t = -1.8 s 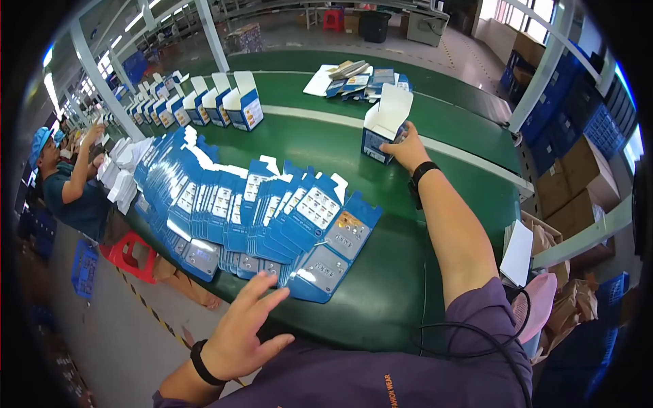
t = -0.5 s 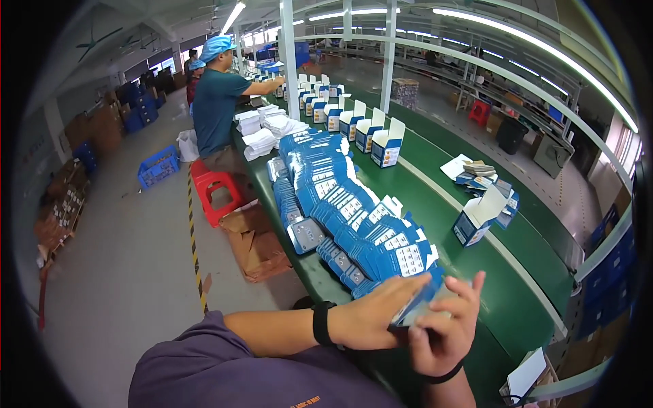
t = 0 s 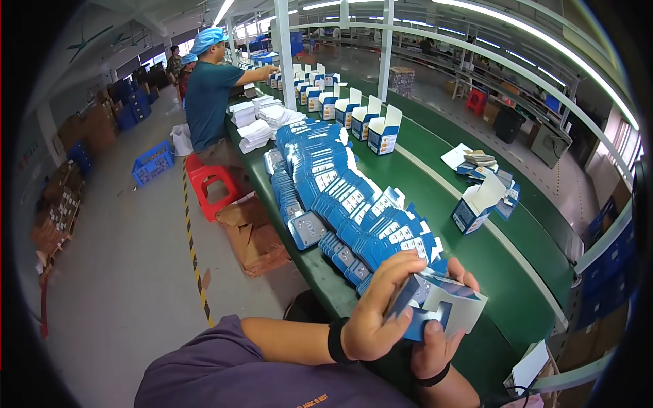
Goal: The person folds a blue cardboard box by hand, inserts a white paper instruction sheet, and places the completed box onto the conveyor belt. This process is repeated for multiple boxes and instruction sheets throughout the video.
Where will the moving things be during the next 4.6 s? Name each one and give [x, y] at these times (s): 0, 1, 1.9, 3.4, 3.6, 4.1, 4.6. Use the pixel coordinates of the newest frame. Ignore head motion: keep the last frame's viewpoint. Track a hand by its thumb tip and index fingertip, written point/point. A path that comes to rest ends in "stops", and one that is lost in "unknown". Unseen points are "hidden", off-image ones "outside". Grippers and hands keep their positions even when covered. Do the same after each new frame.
blue cardboard box: [437, 306] [418, 295] [489, 243] [484, 215] stops
blue cardboard box: hidden hidden [417, 271] [449, 266] [447, 256] [451, 294] [462, 296]
left hand: [419, 327]/[413, 251] [416, 304]/[428, 276] [405, 256]/[407, 241] [403, 300]/[404, 231] [376, 297]/[385, 258] [407, 285]/[405, 238] [410, 294]/[415, 259]
right hand: [434, 339]/[468, 266] [428, 295]/[439, 284] [496, 254]/[499, 244] [456, 271]/[473, 257] [418, 312]/[435, 297] [415, 314]/[465, 267] [443, 310]/[465, 276]

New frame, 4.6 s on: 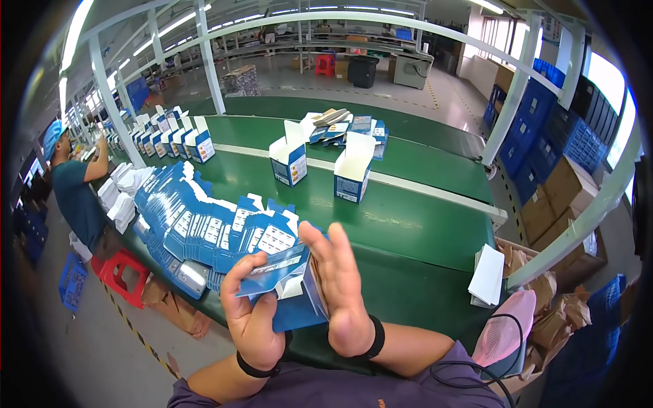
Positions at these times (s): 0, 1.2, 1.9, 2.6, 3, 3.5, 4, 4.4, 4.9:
blue cardboard box: [286, 286] [267, 274] [330, 182] stops
blue cardboard box: hidden hidden [292, 266] [302, 274] [267, 276] [253, 291] [235, 297] [236, 274] [267, 291]
left hand: [267, 297]/[250, 261] [234, 233]/[271, 233] [288, 296]/[275, 250] [309, 323]/[280, 247] [284, 326]/[254, 253] [275, 295]/[254, 243] [278, 301]/[267, 280] [280, 306]/[249, 245] [295, 323]/[271, 257]
right hand: [304, 299]/[298, 255] [317, 269]/[300, 235] [345, 214]/[352, 199] [288, 292]/[312, 260] [286, 314]/[318, 212] [304, 286]/[315, 224] [299, 290]/[292, 288] [311, 259]/[294, 232] [297, 302]/[291, 259]

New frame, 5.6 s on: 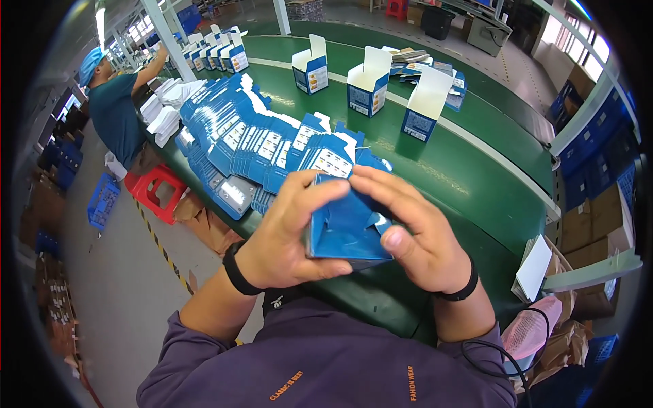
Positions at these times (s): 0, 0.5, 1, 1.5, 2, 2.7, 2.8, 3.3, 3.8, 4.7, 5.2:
blue cardboard box: [347, 224] [323, 242] [346, 210] [470, 130] [437, 109] stops
blue cardboard box: hidden hidden hidden [360, 195] [346, 194] [398, 222] [362, 199] [355, 229] [339, 226] [351, 221] [485, 138]
left hand: [347, 270]/[340, 185] [331, 225]/[321, 160] [291, 161]/[329, 144] [351, 238]/[346, 186] [353, 234]/[342, 187] [384, 286]/[383, 212] [357, 262]/[352, 188] [345, 248]/[324, 181] [322, 234]/[318, 215] [342, 247]/[327, 167] [345, 203]/[345, 177]
right hand: [364, 255]/[362, 182] [347, 272]/[359, 170] [396, 216]/[391, 160] [476, 137]/[481, 136] [376, 182]/[384, 163] [403, 243]/[467, 203] [395, 235]/[446, 158] [393, 221]/[410, 157] [366, 237]/[356, 238] [396, 218]/[377, 155] [495, 152]/[497, 144]

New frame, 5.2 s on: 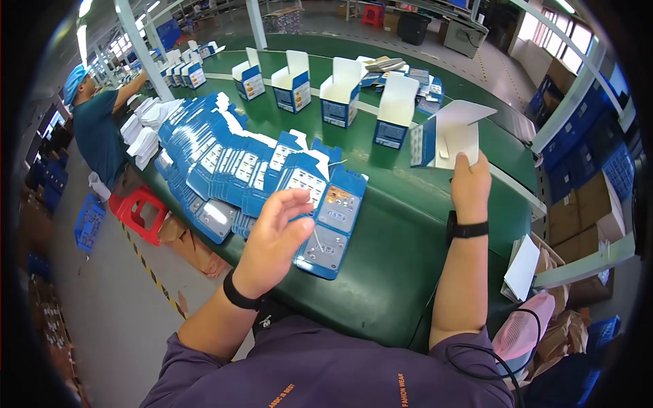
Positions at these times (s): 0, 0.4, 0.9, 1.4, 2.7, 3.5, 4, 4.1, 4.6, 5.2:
blue cardboard box: [449, 138] [408, 130] stops
blue cardboard box: [321, 209] [321, 209] [321, 209] [320, 216] [340, 268] [334, 244] [317, 254] [320, 247] [332, 230] [469, 148]
left hand: [304, 216]/[306, 190] [318, 238]/[307, 192] [320, 247]/[303, 198] unknown
right hand: [462, 150]/[465, 142] [436, 150]/[448, 140] [341, 207]/[349, 171] [341, 209]/[347, 171] [349, 278]/[352, 244] [353, 241]/[359, 189] [348, 260]/[331, 262] [343, 255]/[330, 256] [381, 230]/[382, 158] [479, 153]/[483, 148]

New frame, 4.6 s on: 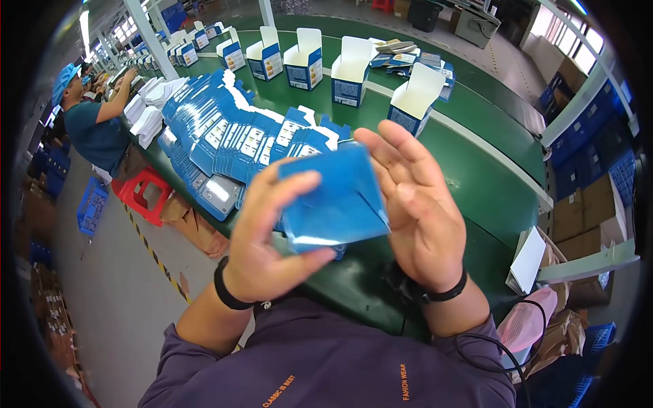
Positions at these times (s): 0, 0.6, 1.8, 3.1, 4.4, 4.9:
blue cardboard box: [332, 199] [473, 132] [460, 125] stops
blue cardboard box: hidden [335, 192] [365, 211] [398, 238] [497, 151] [497, 151]
blue cardboard box: hidden hidden hidden hidden [368, 210] [388, 213]
left hand: [313, 240]/[295, 171] [317, 232]/[311, 188] [369, 273]/[357, 193] [394, 259]/[399, 217] [362, 242]/[357, 194] [390, 243]/[353, 180]
right hand: [380, 200]/[384, 129] [482, 138]/[486, 133] [391, 232]/[472, 196] [411, 222]/[411, 185] [388, 196]/[394, 170] [415, 195]/[428, 165]

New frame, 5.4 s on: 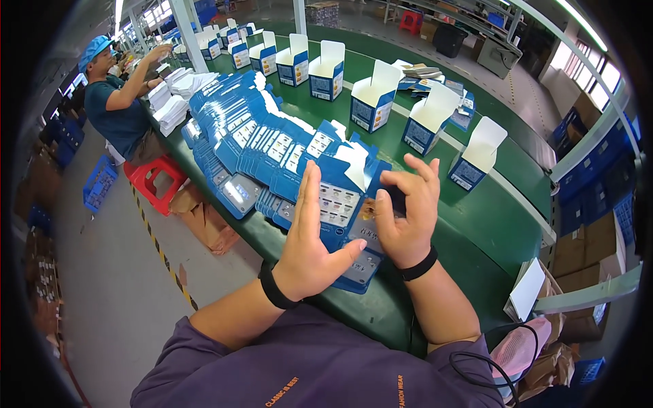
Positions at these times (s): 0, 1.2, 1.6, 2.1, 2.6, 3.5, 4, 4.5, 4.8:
blue cardboard box: [345, 204] outside hidden hidden [526, 347] [517, 185] [554, 214] stops
blue cardboard box: hidden hidden hidden hidden hidden [387, 249] [393, 256] [400, 236] [433, 265]
left hand: [354, 241]/[315, 166] [385, 310]/[385, 240] [395, 301]/[372, 223] [382, 284]/[362, 237] [410, 278]/[417, 258] [373, 273]/[375, 232] [373, 276]/[368, 232] [399, 271]/[359, 210] [421, 316]/[414, 236]
right hand: [381, 196]/[383, 181] [420, 302]/[508, 208] [424, 293]/[449, 210] [433, 290]/[442, 251] [422, 260]/[432, 254] [520, 186]/[524, 182] [401, 233]/[407, 202] [421, 242]/[433, 225] [424, 308]/[483, 274]

